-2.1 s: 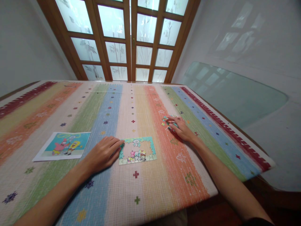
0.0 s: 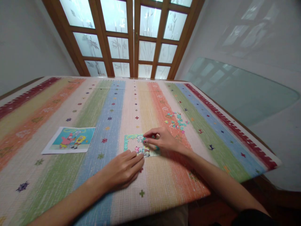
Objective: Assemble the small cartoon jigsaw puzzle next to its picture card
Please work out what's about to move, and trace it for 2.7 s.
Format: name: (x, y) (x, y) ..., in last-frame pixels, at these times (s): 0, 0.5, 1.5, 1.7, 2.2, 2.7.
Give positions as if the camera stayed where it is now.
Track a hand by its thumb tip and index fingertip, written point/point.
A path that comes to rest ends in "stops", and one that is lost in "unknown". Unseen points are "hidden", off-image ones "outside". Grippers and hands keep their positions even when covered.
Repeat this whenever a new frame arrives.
small turquoise jigsaw piece: (144, 139) (139, 143) (139, 146) stops
left hand: (141, 167)/(145, 164) (142, 168)/(143, 164) (141, 167)/(143, 163) (141, 167)/(143, 163) (141, 167)/(143, 163) (134, 156)/(134, 139)
right hand: (145, 140)/(142, 139) (140, 145)/(138, 144) (146, 149)/(140, 149) (146, 149)/(140, 149) (157, 139)/(151, 133) (158, 158)/(150, 130)

